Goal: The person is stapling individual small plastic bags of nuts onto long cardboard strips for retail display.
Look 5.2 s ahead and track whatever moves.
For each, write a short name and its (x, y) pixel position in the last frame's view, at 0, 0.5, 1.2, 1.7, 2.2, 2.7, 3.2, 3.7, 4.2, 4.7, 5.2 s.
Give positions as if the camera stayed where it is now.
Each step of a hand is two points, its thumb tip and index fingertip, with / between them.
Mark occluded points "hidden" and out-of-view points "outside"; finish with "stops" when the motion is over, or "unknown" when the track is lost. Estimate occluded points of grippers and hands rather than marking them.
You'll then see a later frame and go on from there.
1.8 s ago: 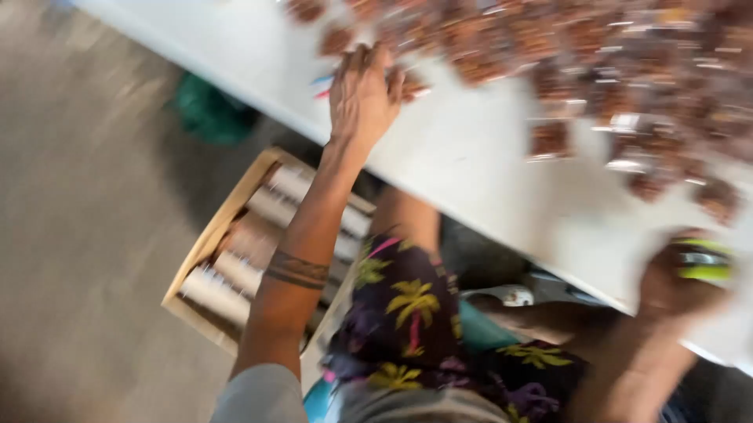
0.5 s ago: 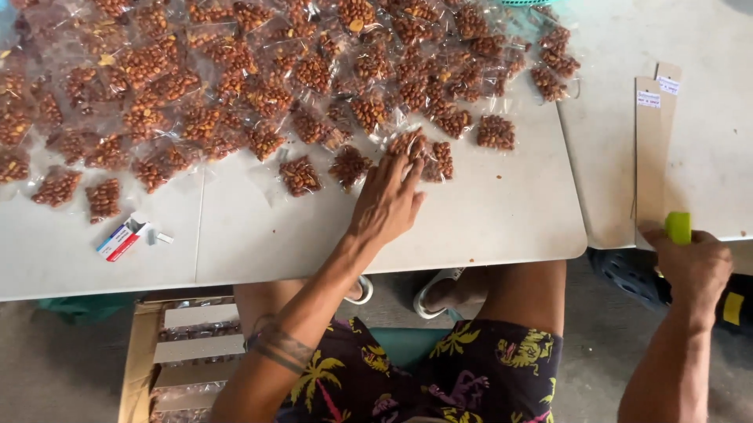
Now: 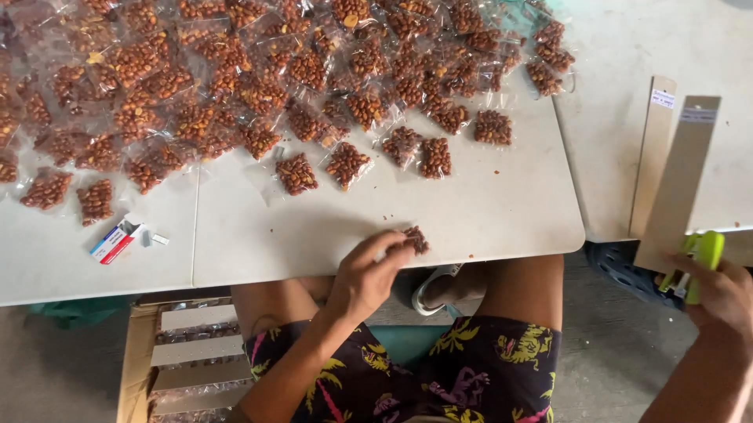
lime green stapler: (701, 263) (471, 183) (443, 179) (422, 166) (419, 162) (413, 166) (434, 151) (424, 166) (425, 164) (450, 160) (455, 162)
labeled cardboard strip: (679, 182) (458, 90) (412, 103) (413, 94) (383, 82) (379, 73) (407, 119) (396, 102) (390, 112) (403, 111) (397, 115)
small bag of nuts: (413, 241) (438, 216) (405, 224) (387, 213) (396, 229) (384, 223) (387, 227) (391, 231) stops
small bag of nuts: (295, 174) (295, 174) (295, 174) (295, 174) (295, 174) (305, 220) (363, 225) (391, 209) (391, 209) (393, 210) (397, 206)
left hand: (402, 255)/(410, 245) (435, 196)/(418, 178) (404, 206)/(397, 200) (375, 199)/(375, 203) (379, 194)/(364, 184) (317, 276)/(316, 259) (348, 217)/(350, 210) (392, 178)/(367, 170) (379, 184)/(374, 177) (371, 188)/(371, 186) (373, 189)/(374, 189)
right hand: (666, 253)/(679, 256) (441, 193)/(449, 191) (410, 200)/(428, 195) (428, 135)/(428, 138) (379, 177)/(391, 151) (384, 181)/(398, 161) (406, 164)/(429, 130) (384, 177)/(397, 165) (395, 179)/(403, 168) (456, 134)/(444, 145) (481, 146)/(454, 139)

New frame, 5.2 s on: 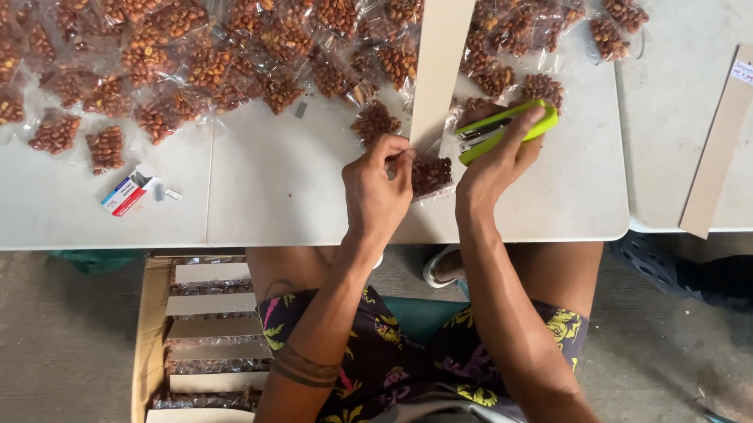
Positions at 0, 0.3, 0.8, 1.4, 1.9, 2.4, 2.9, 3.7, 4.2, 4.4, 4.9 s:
lime green stapler: (506, 129) (480, 125) (463, 111) (466, 116) (471, 116) (504, 111) (480, 95) (487, 117) (513, 129) (474, 161) (462, 165)
labeled cardboard strip: (441, 71) (469, 73) (435, 58) (438, 61) (440, 67) (445, 61) (476, 58) (464, 63) (445, 57) (448, 52) (506, 48)
small bag of nuts: (424, 204) (425, 206) (427, 210) (425, 204) (428, 204) (427, 199) (442, 197) (432, 206) (423, 207) hidden hidden
small bag of nuts: (431, 175) (436, 183) (427, 182) (428, 178) (430, 190) (430, 186) (442, 183) (436, 194) (428, 193) hidden hidden
small bag of nuts: hidden hidden hidden (398, 123) (429, 162) (433, 157) (441, 163) (442, 176) (437, 168) (434, 168) (437, 178)
left hand: (407, 154)/(409, 155) (417, 162)/(422, 160) (362, 85)/(348, 55) (388, 140)/(380, 118) (418, 138)/(412, 131) (423, 135)/(419, 133) (432, 146)/(433, 147) (436, 146)/(432, 146) (424, 140)/(420, 141) (426, 141)/(425, 144) (432, 147)/(437, 160)
right hand: (542, 113)/(507, 103) (504, 95)/(477, 102) (425, 126)/(447, 124) (431, 124)/(447, 119) (429, 127)/(449, 120) (503, 83)/(500, 86) (495, 56)/(470, 82) (442, 139)/(465, 123) (460, 125)/(498, 113) (453, 162)/(462, 142) (445, 164)/(458, 159)

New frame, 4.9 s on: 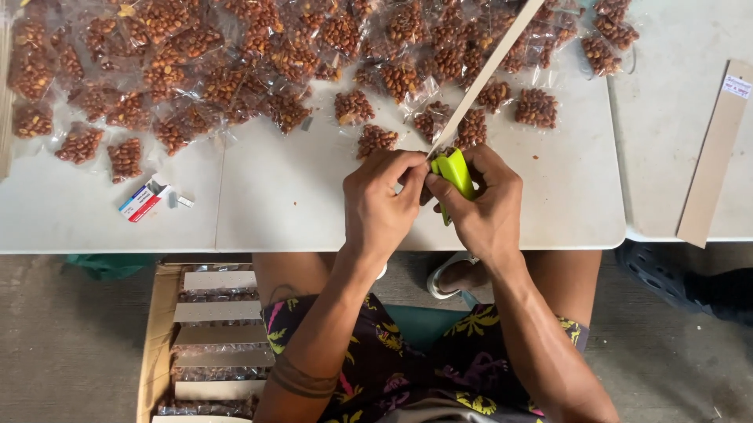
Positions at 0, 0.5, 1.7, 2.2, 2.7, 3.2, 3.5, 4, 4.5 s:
lime green stapler: (452, 176) (447, 181) (541, 200) (492, 152) (507, 127) (475, 136) (482, 139) (479, 145) (483, 136)
labeled cardboard strip: (488, 68) (470, 72) (461, 82) (517, 83) (442, 80) (449, 82) (457, 87) (446, 77) (447, 72)
small bag of nuts: (427, 188) (423, 194) (420, 201) (439, 205) (429, 197) (439, 188) (443, 190) stops
small bag of nuts: (376, 140) (376, 140) (376, 140) (376, 140) (376, 140) (396, 191) (399, 205) (422, 175) (443, 169)
small bag of nuts: (353, 107) (353, 107) (353, 107) (353, 107) (353, 107) (369, 142) (364, 168) (359, 170) (352, 173)
left hand: (421, 159)/(426, 171) (414, 161)/(422, 182) (414, 179)/(415, 191) (425, 184)/(432, 195) (424, 175)/(416, 170) (400, 195)/(377, 146) (386, 258)/(379, 209) (426, 180)/(418, 162) (441, 146)/(427, 126)
right hand: (435, 175)/(448, 171) (432, 180)/(441, 176) (589, 180)/(559, 178) (546, 121)/(531, 101) (548, 89)/(503, 97) (439, 150)/(456, 137) (435, 146)/(455, 128) (473, 118)/(464, 130) (448, 135)/(460, 134)

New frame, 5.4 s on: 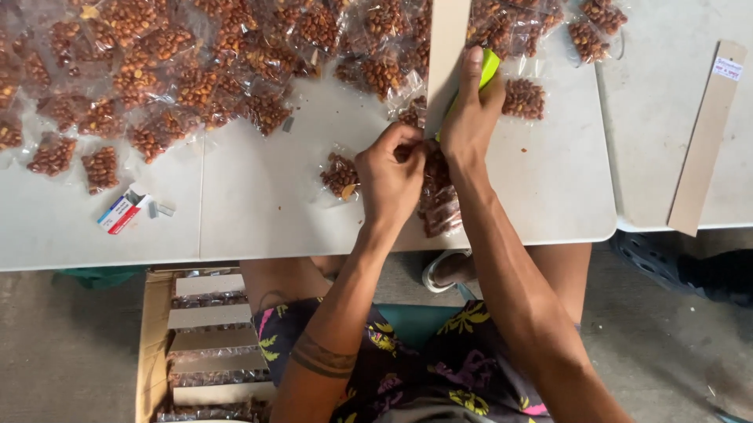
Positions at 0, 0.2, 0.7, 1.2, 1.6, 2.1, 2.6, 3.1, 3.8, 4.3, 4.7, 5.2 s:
lime green stapler: (476, 80) (471, 99) (474, 110) (474, 109) (474, 105) (527, 103) (492, 60) (516, 97) (480, 98) (481, 94) (508, 94) (488, 47)
labeled cardboard strip: (446, 65) (422, 68) (437, 69) (434, 60) (432, 63) (436, 65) (454, 58) (465, 85) (431, 78) (432, 72) (437, 72) (448, 67)
small bag of nuts: (442, 226) (428, 222) (428, 223) (428, 223) (427, 223) (430, 222) (445, 224) (452, 269) (448, 233) (449, 230) (450, 229) (459, 228)
small bag of nuts: (441, 211) (428, 208) (429, 209) (430, 209) (429, 209) (431, 209) (444, 210) (457, 251) (447, 218) (447, 217) (448, 215) (456, 213)
small bag of nuts: (439, 194) (428, 190) (431, 191) (430, 193) (430, 195) (432, 194) (442, 194) (460, 230) (445, 201) (446, 201) (446, 199) (454, 197)
small bag of nuts: (435, 168) (430, 165) (430, 165) (429, 177) (429, 178) (431, 178) (439, 178) (464, 206) (444, 182) (445, 186) (444, 185) (451, 183)
small bag of nuts: (340, 176) (340, 176) (363, 255) (430, 140) (431, 145) (436, 145) (440, 153) (469, 169) (443, 150) (445, 167) (445, 165) (450, 163)
small bag of nuts: hidden hidden hidden hidden hidden hidden hidden (420, 116) (390, 99) (438, 139) (441, 139) (446, 139)
left hand: (424, 144)/(427, 144) (423, 145)/(404, 129) (349, 253)/(359, 236) (426, 116)/(423, 96) (426, 118)/(414, 105) (428, 120)/(416, 112) (428, 132)/(432, 129) (394, 105)/(394, 101) (376, 92)/(369, 87) (423, 107)/(413, 97) (426, 108)/(421, 104) (428, 115)/(430, 112)
right hand: (476, 54)/(456, 81) (451, 92)/(458, 90) (431, 116)/(451, 103) (440, 102)/(447, 98) (437, 106)/(453, 98) (546, 66)/(531, 78) (497, 35)/(472, 57) (468, 114)/(489, 92) (438, 105)/(459, 90) (443, 97)/(461, 89) (508, 66)/(497, 77) (491, 20)/(467, 45)

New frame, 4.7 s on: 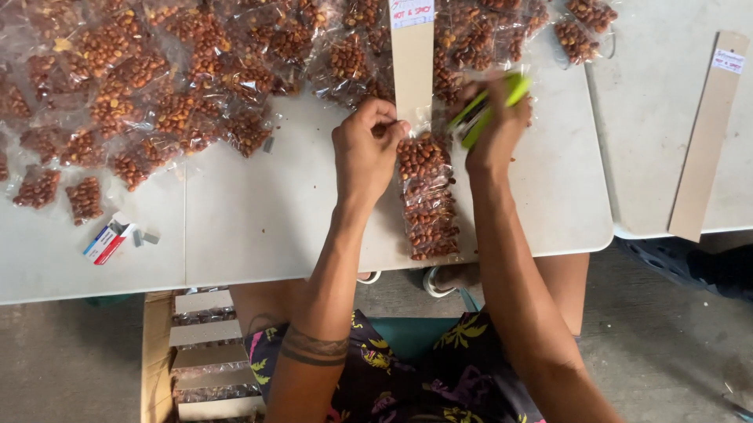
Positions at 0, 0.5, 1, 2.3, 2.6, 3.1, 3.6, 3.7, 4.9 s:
lime green stapler: (489, 108) (461, 64) (456, 98) (472, 100) (480, 76) (464, 61) (468, 94) (462, 90) (479, 94)
labeled cardboard strip: (414, 88) (422, 85) (424, 110) (423, 104) (419, 106) (431, 95) (432, 94) (427, 103) (439, 97)
small bag of nuts: (434, 249) (441, 251) (441, 271) (444, 276) (449, 273) (451, 283) (447, 277) stops
small bag of nuts: (432, 235) (437, 236) (441, 255) (443, 257) (443, 254) (448, 264) (446, 256) stops
small bag of nuts: (429, 219) (435, 219) (441, 237) (441, 238) (440, 237) (445, 245) stops
small bag of nuts: (428, 202) (432, 202) (440, 218) (438, 220) (436, 218) (443, 225) stops
small bag of nuts: (426, 184) (429, 185) (438, 196) (436, 201) (433, 200) (439, 206) (443, 204) stops
small bag of nuts: (422, 156) (424, 159) (434, 167) (433, 182) (430, 182) (436, 185) (442, 186) (437, 188) (443, 190)
small bag of nuts: hidden hidden (324, 72) (428, 153) (425, 154) (431, 157) (439, 158) (431, 160) (440, 173)
small bag of nuts: hidden hidden hidden (302, 116) (302, 116) (302, 116) (302, 116) (302, 116) (436, 144)
left hand: (405, 125)/(399, 121) (406, 134)/(406, 131) (347, 78)/(313, 76) (415, 125)/(409, 120) (406, 126)/(403, 126) (414, 137)/(419, 133) (426, 120)/(414, 117) (369, 103)/(350, 99) (433, 108)/(424, 98)
right hand: (488, 79)/(477, 90) (460, 38)/(441, 61) (414, 120)/(422, 89) (445, 110)/(457, 87) (511, 31)/(477, 47) (469, 25)/(450, 66) (410, 108)/(423, 92) (410, 110)/(422, 93) (450, 108)/(454, 102)

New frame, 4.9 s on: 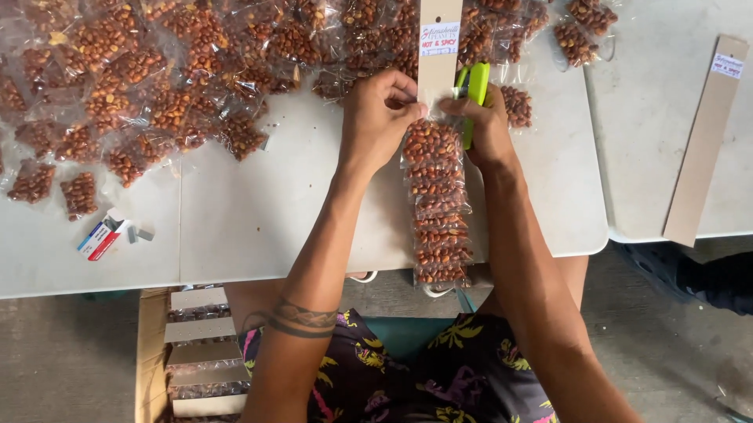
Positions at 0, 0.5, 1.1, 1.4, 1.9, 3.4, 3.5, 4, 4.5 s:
lime green stapler: (474, 94) (488, 94) (469, 54) (465, 87) (478, 83) (484, 32) (468, 36) (487, 73) (493, 72)
labeled cardboard strip: (434, 96) (436, 101) (432, 90) (422, 111) (430, 102) (441, 80) (432, 81) (438, 98) (440, 93)
small bag of nuts: (441, 276) (444, 280) (449, 278) (447, 279) (448, 279) (458, 277) (470, 276) stops
small bag of nuts: (442, 257) (444, 259) (448, 259) (446, 261) (448, 262) (456, 258) (464, 258) (471, 267) (474, 265)
small bag of nuts: (441, 241) (443, 243) (445, 243) (445, 245) (446, 247) (454, 241) (461, 241) (469, 250) (471, 248)
small bag of nuts: (440, 224) (441, 226) (443, 226) (442, 227) (446, 229) (452, 223) (458, 223) (465, 231) (468, 229)
small bag of nuts: (439, 208) (439, 210) (440, 210) (439, 211) (444, 212) (449, 206) (454, 206) (462, 212) (464, 210)
small bag of nuts: (437, 190) (438, 193) (437, 192) (436, 193) (443, 194) (446, 188) (450, 189) (458, 194) (461, 192)
small bag of nuts: (434, 173) (438, 176) (434, 175) (433, 176) (440, 177) (443, 170) (446, 171) (454, 175) (457, 174)
small bag of nuts: (431, 143) (436, 149) (429, 149) (428, 151) (435, 151) (440, 153) (443, 154) (452, 158) (452, 157)
small bag of nuts: hidden hidden hidden hidden (359, 91) (439, 129) (437, 131) (447, 133) (450, 130)
small bag of nuts: hidden hidden hidden hidden hidden hidden hidden (359, 108) (342, 178)
left hand: (428, 108)/(419, 98) (429, 115)/(421, 103) (419, 123)/(417, 117) (347, 57)/(337, 52) (348, 55)/(335, 45) (425, 115)/(427, 107) (416, 118)/(419, 107) (348, 79)/(337, 78) (350, 118)/(343, 102)
right hand: (445, 108)/(449, 102) (475, 88)/(466, 85) (473, 27)/(446, 61) (427, 102)/(439, 95) (436, 91)/(455, 86) (475, 12)/(444, 53) (461, 16)/(437, 51) (441, 85)/(460, 76) (443, 87)/(462, 79)

